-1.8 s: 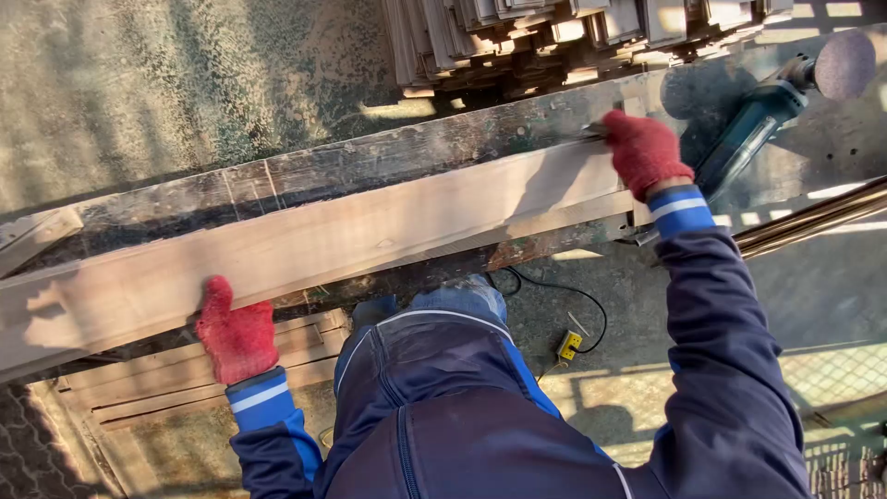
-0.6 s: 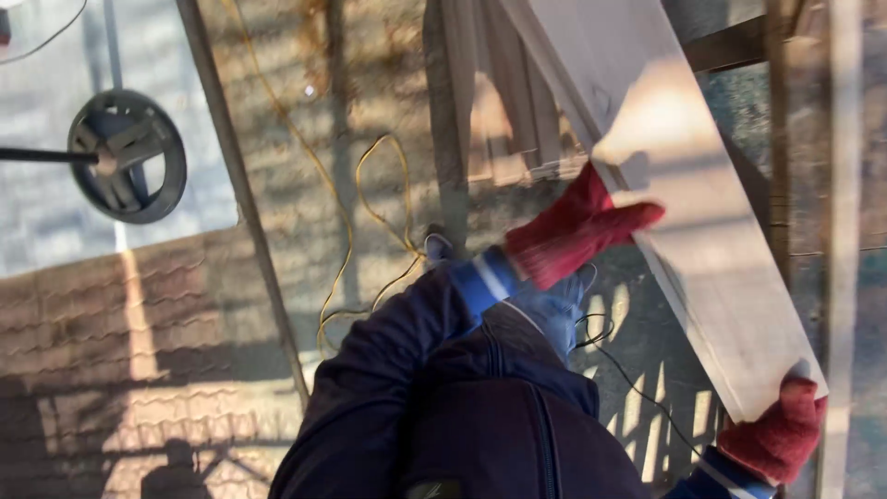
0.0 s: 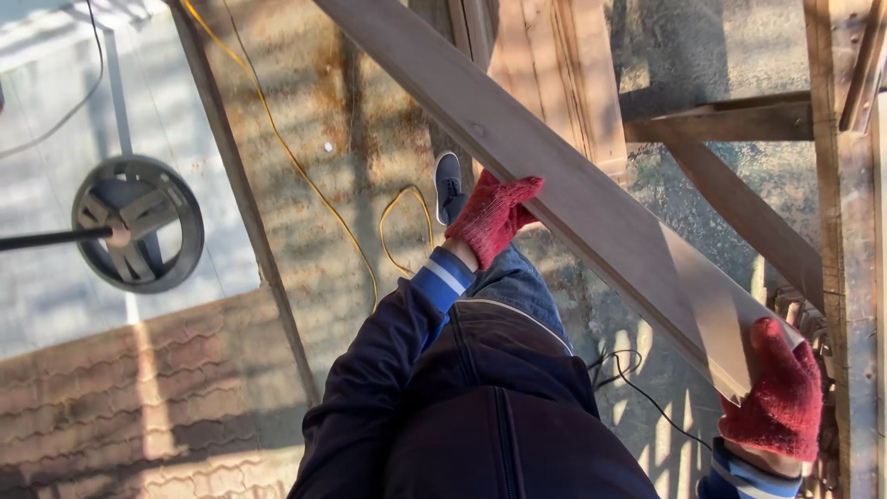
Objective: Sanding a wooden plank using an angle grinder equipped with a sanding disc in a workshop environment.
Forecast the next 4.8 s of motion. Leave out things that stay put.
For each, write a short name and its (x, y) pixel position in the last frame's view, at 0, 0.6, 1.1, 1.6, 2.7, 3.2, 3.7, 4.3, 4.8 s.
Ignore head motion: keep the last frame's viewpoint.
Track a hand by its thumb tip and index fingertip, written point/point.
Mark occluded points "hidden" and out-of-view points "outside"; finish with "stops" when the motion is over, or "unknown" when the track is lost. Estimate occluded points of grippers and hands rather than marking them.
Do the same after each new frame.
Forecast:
pale grooved wooden plank: (534, 166) outside outside outside outside outside outside outside hidden
left hand: (532, 184)/(523, 154) outside outside outside outside outside outside outside outside
right hand: (759, 345)/(760, 314) outside outside outside outside outside outside outside (292, 1)/(286, 15)

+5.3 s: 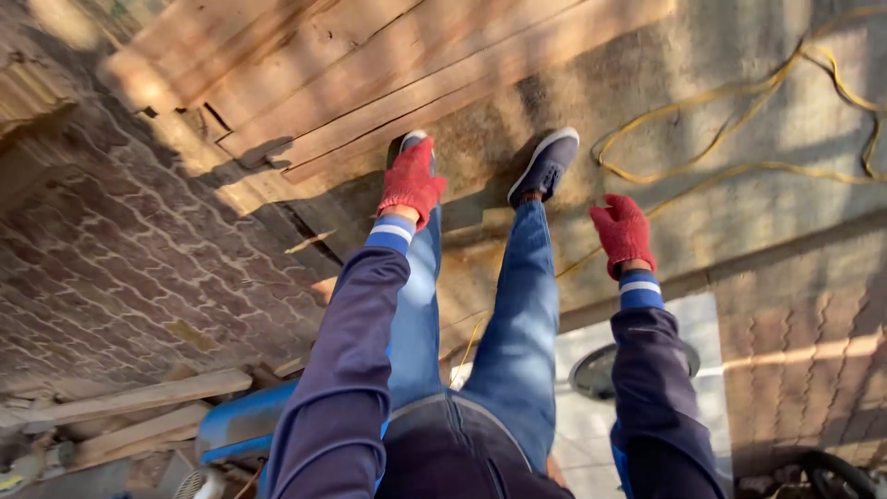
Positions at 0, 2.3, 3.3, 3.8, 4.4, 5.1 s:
light tan wooden plank: (471, 91) (471, 91) (486, 76) (467, 58) outside outside
pinkish-brown wooden plank: (450, 78) (450, 78) (450, 78) (450, 78) (450, 78) (499, 119)
left hand: (438, 172)/(429, 137) (326, 102)/(308, 104) (363, 118)/(367, 125) (342, 130)/(344, 127) (350, 91)/(348, 101) (394, 151)/(393, 145)
right hand: (592, 207)/(605, 195) outside outside outside outside (599, 25)/(591, 28)

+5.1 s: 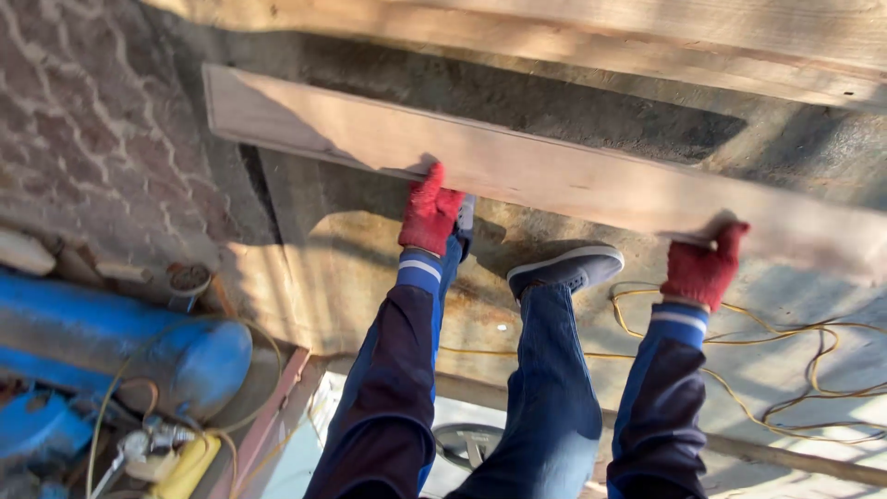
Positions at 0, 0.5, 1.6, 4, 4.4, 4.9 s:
pinkish-brown wooden plank: (534, 173) outside hidden hidden outside hidden
left hand: (437, 174)/(439, 164) (631, 392)/(629, 372) unknown
right hand: (745, 226)/(729, 216) outside unknown

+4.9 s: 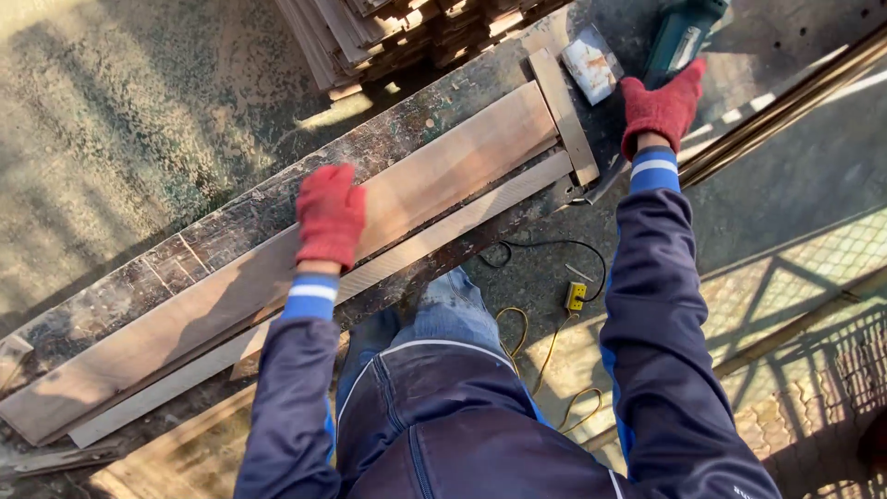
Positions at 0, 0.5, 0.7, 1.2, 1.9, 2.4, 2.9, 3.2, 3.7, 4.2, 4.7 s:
pinkish-brown wooden plank: (298, 256) (299, 259) (259, 279) stops
green angle grinder with sanding disc: (682, 39) (698, 56) (677, 100) (305, 306) (255, 408) (318, 380) (262, 456) outside outside outside (139, 421)
left hand: (350, 192)/(344, 172) (415, 177)/(406, 162) (460, 211)/(434, 171) (355, 318)/(332, 259) (245, 391)/(268, 346) (332, 361)/(326, 340) (301, 417)/(278, 405) outside/(207, 487) outside/(158, 486) outside (187, 424)/(186, 386)
right hand: (627, 82)/(698, 59) (661, 91)/(680, 80) (653, 160)/(645, 122) (355, 403)/(346, 340) (290, 493)/(272, 441) (348, 466)/(326, 421) outside outside outside outside (169, 480)/(195, 428)

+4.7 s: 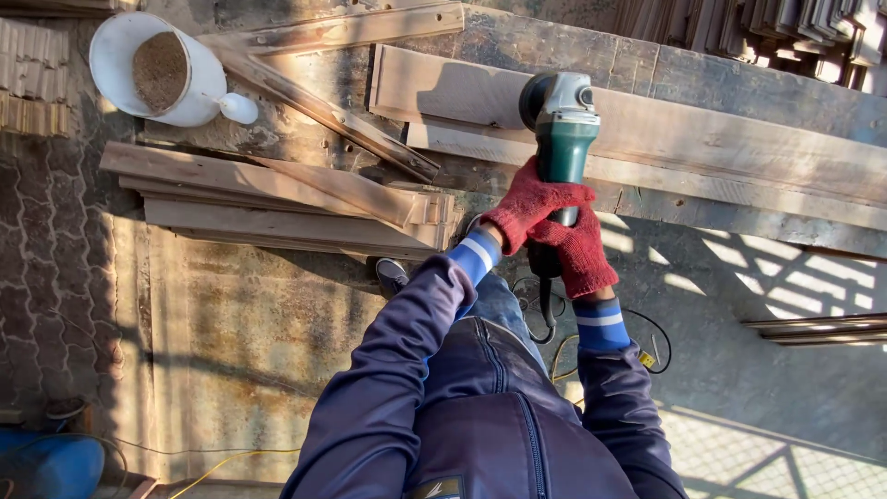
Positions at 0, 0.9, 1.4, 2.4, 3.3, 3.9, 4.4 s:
green angle grinder with sanding disc: (561, 155) (587, 150) (546, 141) (432, 103) (427, 98) (564, 132) (612, 148)
left hand: (591, 189)/(570, 165) (616, 189)/(596, 163) (574, 176)/(556, 152) (467, 132)/(451, 120) (465, 126)/(447, 114) (591, 158)/(571, 139) (635, 185)/(612, 162)
right hand: (522, 225)/(550, 203) (535, 215)/(558, 200) (503, 208)/(529, 189) (422, 186)/(443, 153) (413, 183)/(435, 147) (524, 198)/(549, 180) (561, 211)/(584, 194)

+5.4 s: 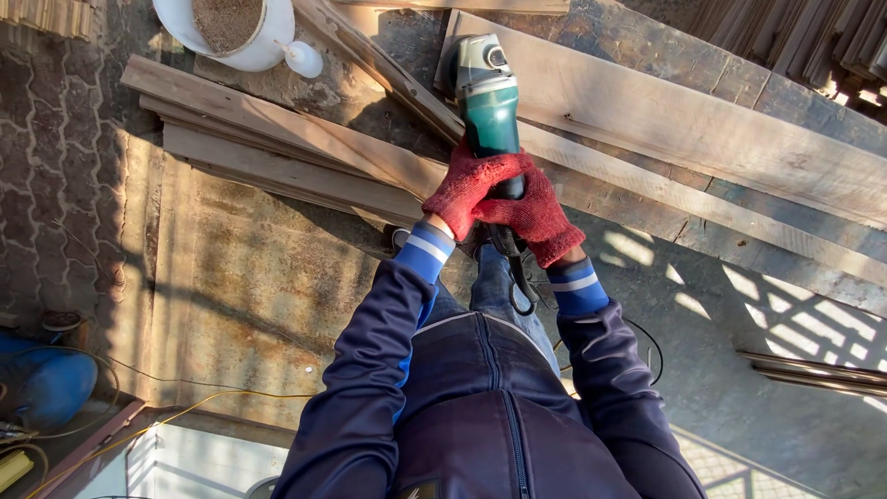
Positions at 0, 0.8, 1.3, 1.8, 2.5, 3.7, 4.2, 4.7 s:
pinkish-brown wooden plank: (700, 133) (719, 147) (724, 164) (711, 160) stops
green angle grinder with sanding disc: (491, 125) (792, 252) (803, 307) (682, 187) (667, 167) (509, 97) (668, 163) (587, 119)
left hand: (523, 157)/(504, 140) (657, 120)/(670, 97) (715, 152)/(710, 117) (703, 235)/(682, 199) (690, 207)/(667, 179) (535, 127)/(515, 114) (689, 197)/(667, 175) (617, 151)/(597, 134)
right hand: (470, 216)/(492, 166) (701, 279)/(737, 265) (727, 325)/(752, 314) (613, 251)/(644, 227) (595, 221)/(623, 209) (478, 188)/(507, 150) (600, 227)/(629, 209) (538, 206)/(565, 175)

